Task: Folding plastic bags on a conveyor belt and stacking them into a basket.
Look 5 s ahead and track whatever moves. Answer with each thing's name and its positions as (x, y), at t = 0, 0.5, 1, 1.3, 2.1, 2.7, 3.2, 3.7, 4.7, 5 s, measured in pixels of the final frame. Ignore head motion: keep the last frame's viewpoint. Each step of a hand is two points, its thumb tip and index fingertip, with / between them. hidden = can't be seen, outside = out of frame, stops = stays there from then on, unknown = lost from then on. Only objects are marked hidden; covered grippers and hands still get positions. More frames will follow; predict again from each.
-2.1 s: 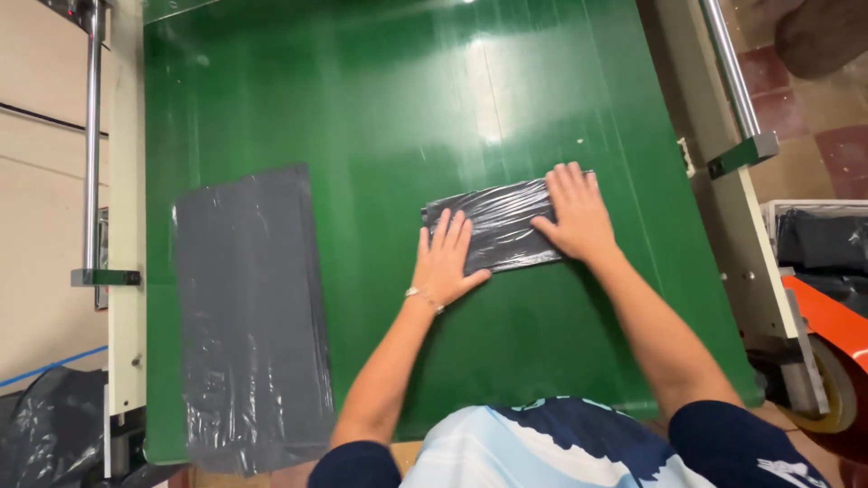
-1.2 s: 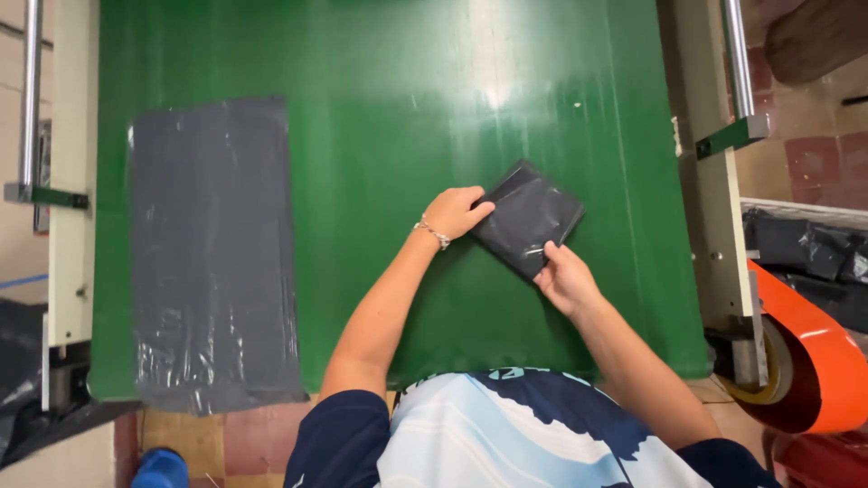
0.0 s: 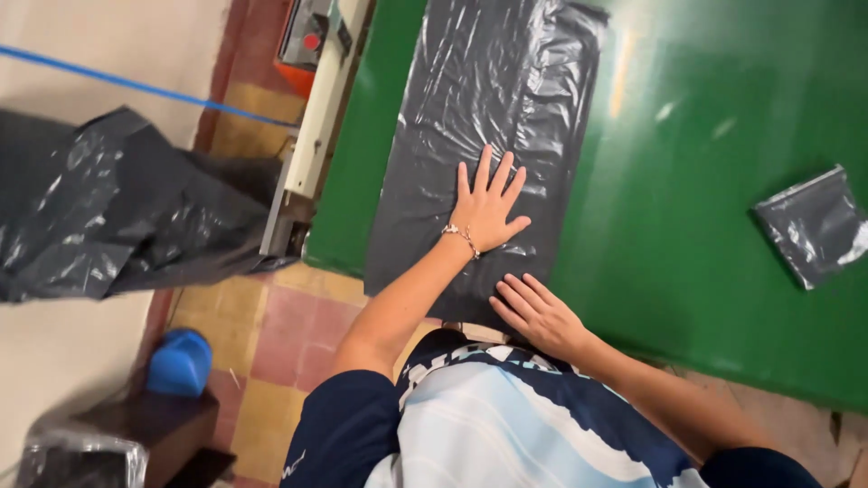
black plastic bag: (488, 152) (485, 145) (506, 91) (504, 92) (492, 122) (497, 118) (520, 161) (525, 155) (701, 272) (780, 231)
left hand: (528, 222)/(523, 169) (524, 211)/(527, 184) (413, 25)/(425, 54) (432, 60)/(420, 60) (401, 55)/(426, 72) (436, 138)/(429, 139) (496, 122)/(495, 159) (515, 132)/(494, 125) (752, 262)/(736, 257) (821, 195)/(801, 189)
right hand: (514, 315)/(493, 299) (507, 283)/(503, 271) (577, 29)/(584, 23) (573, 32)/(594, 2) (550, 159)/(546, 142) (480, 179)/(476, 132) (512, 210)/(506, 198) (542, 172)/(539, 168) (713, 290)/(726, 267) (826, 252)/(830, 263)

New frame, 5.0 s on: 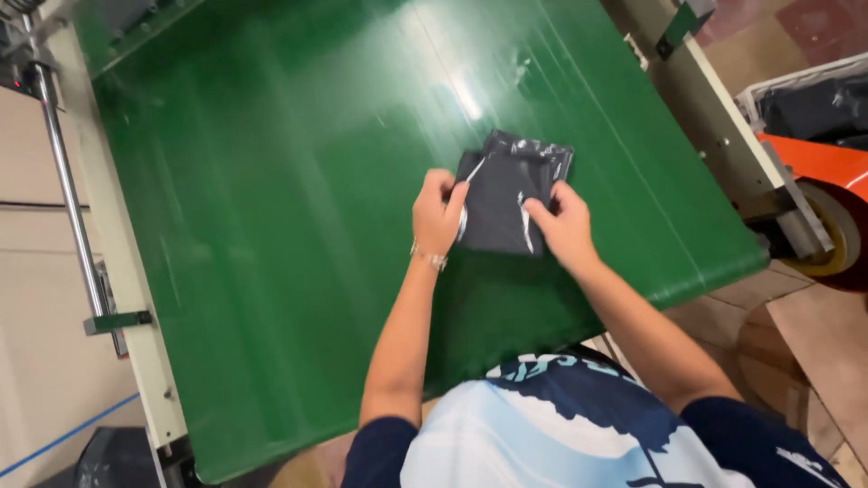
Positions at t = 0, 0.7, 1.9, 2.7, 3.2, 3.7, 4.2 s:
black plastic bag: (502, 203) (548, 193) (528, 161) (568, 370) (749, 447) (845, 421) (859, 423)
left hand: (462, 186)/(450, 189) (490, 160)/(478, 164) (504, 152)/(477, 128) (583, 381)/(595, 371) (545, 479)/(549, 476) outside outside
right hand: (528, 204)/(542, 208) (578, 190)/(589, 181) (508, 206)/(514, 164) (569, 381)/(575, 353) (783, 487)/(791, 484) outside outside

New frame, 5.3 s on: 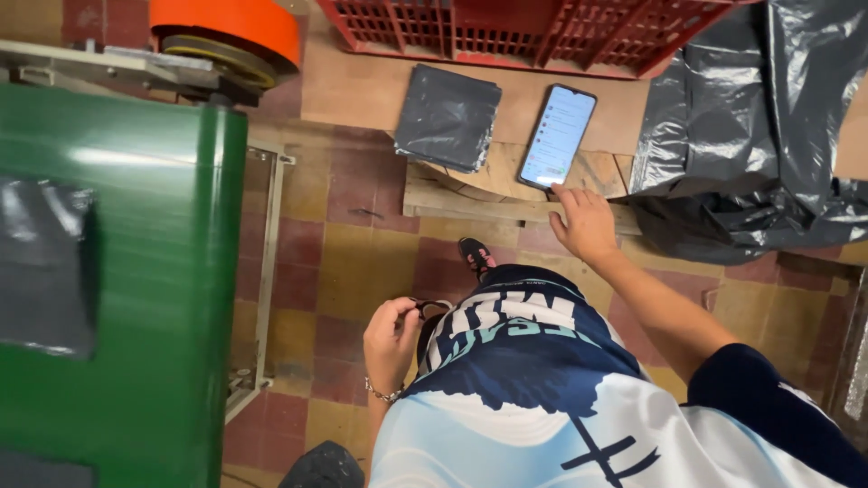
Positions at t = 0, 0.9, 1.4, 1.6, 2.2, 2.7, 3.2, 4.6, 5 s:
black plastic bag: (45, 267) (45, 267) (51, 275) (57, 272) (17, 267) (41, 251) (63, 238) (41, 265) (50, 262)
left hand: (416, 307)/(415, 304) (269, 378)/(248, 372) (205, 350)/(148, 347) (201, 338)/(146, 341) (157, 359)/(146, 349) outside outside (71, 296)/(14, 307) (94, 319)/(93, 325)
right hand: (550, 212)/(553, 186) (250, 266)/(232, 245) (160, 223)/(159, 175) (158, 221)/(159, 184) (95, 225)/(87, 227) outside outside (43, 267)/outside (110, 302)/(45, 303)

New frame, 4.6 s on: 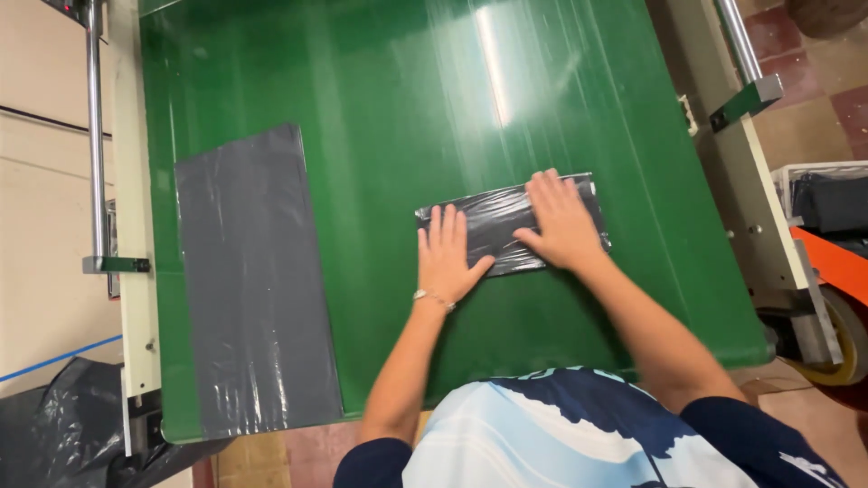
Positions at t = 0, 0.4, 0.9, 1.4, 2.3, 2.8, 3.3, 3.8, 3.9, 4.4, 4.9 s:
black plastic bag: (510, 225) (517, 233) (553, 234) (564, 229) stops
black plastic bag: (258, 282) (258, 282) (258, 282) (258, 282) (269, 278) (272, 223) (297, 206) (302, 204) (300, 206) (277, 235) (271, 233)
left hand: (491, 264)/(462, 217) (473, 287)/(466, 287) (503, 216)/(505, 233) (469, 272)/(455, 257) (237, 409)/(237, 401) (130, 226)/(147, 226) (194, 199)/(190, 202) (196, 199)/(178, 196) (210, 202)/(197, 197) (160, 222)/(198, 220) (209, 280)/(204, 271)
right hand: (513, 232)/(528, 185) (495, 295)/(480, 249) (567, 268)/(558, 274) (578, 298)/(584, 283) (320, 429)/(295, 390) (276, 221)/(278, 214) (282, 149)/(282, 128) (294, 153)/(304, 125) (294, 154)/(307, 127) (284, 237)/(274, 234) (282, 258)/(272, 242)

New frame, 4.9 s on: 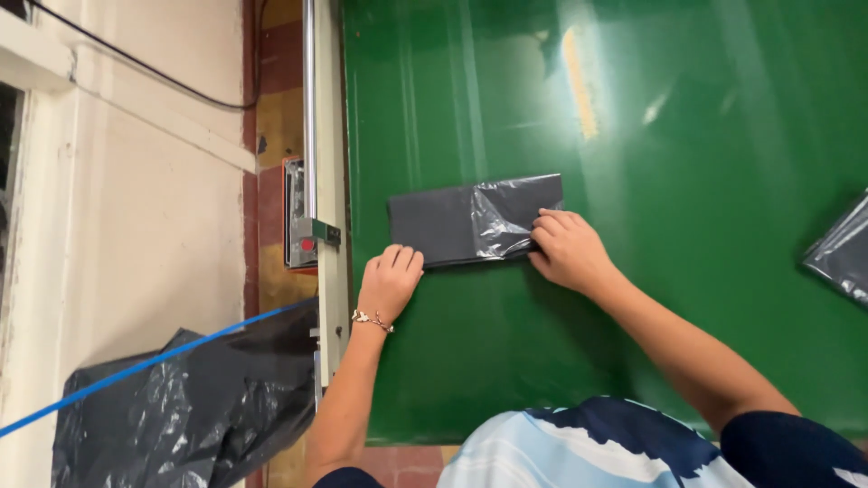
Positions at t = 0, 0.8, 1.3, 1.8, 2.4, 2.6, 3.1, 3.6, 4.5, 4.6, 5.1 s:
black plastic bag: (475, 221) (527, 260) (535, 252) (813, 257) (835, 242) (848, 248) outside outside outside outside outside
left hand: (419, 267)/(417, 255) (480, 240)/(494, 257) (519, 244)/(509, 238) (811, 239)/(782, 228) (844, 223)/(815, 199) (847, 229)/(825, 212) outside outside outside outside outside
right hand: (530, 251)/(528, 232) (548, 298)/(541, 308) (558, 270)/(553, 268) outside outside outside outside outside outside outside outside

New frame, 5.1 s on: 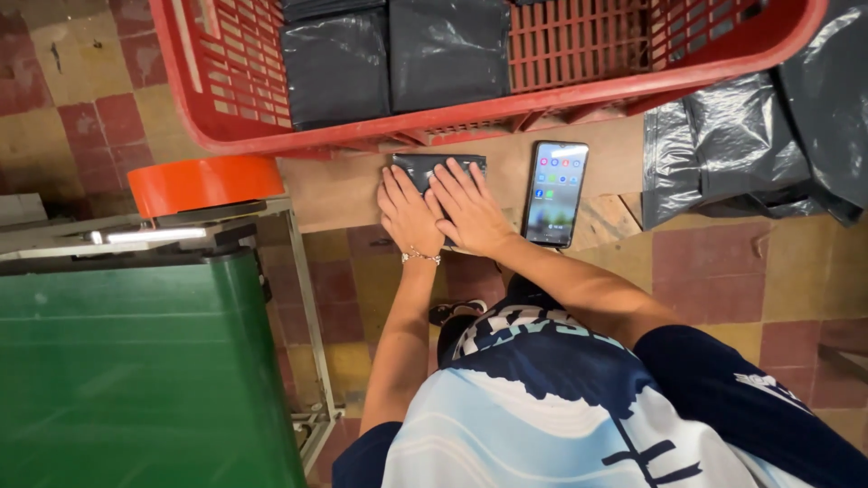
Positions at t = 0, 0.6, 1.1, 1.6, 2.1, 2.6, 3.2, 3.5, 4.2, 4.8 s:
black plastic bag: (438, 192) (445, 204) (478, 225) outside (578, 40) (571, 39) (571, 39) hidden hidden hidden
left hand: (429, 189)/(394, 167) (428, 185)/(390, 171) (455, 241)/(437, 219) (340, 304)/(299, 274) (317, 341)/(305, 331) (317, 329)/(313, 321) (339, 380)/(337, 371) (330, 414)/(328, 406) outside (224, 430)/(189, 431)
right hand: (433, 222)/(428, 178) (449, 230)/(448, 188) (477, 245)/(499, 185) outside (581, 30)/(622, 23) (565, 236)/(551, 227) (555, 239)/(536, 215) (472, 305)/(465, 286) (326, 418)/(320, 403) (203, 435)/(185, 400)

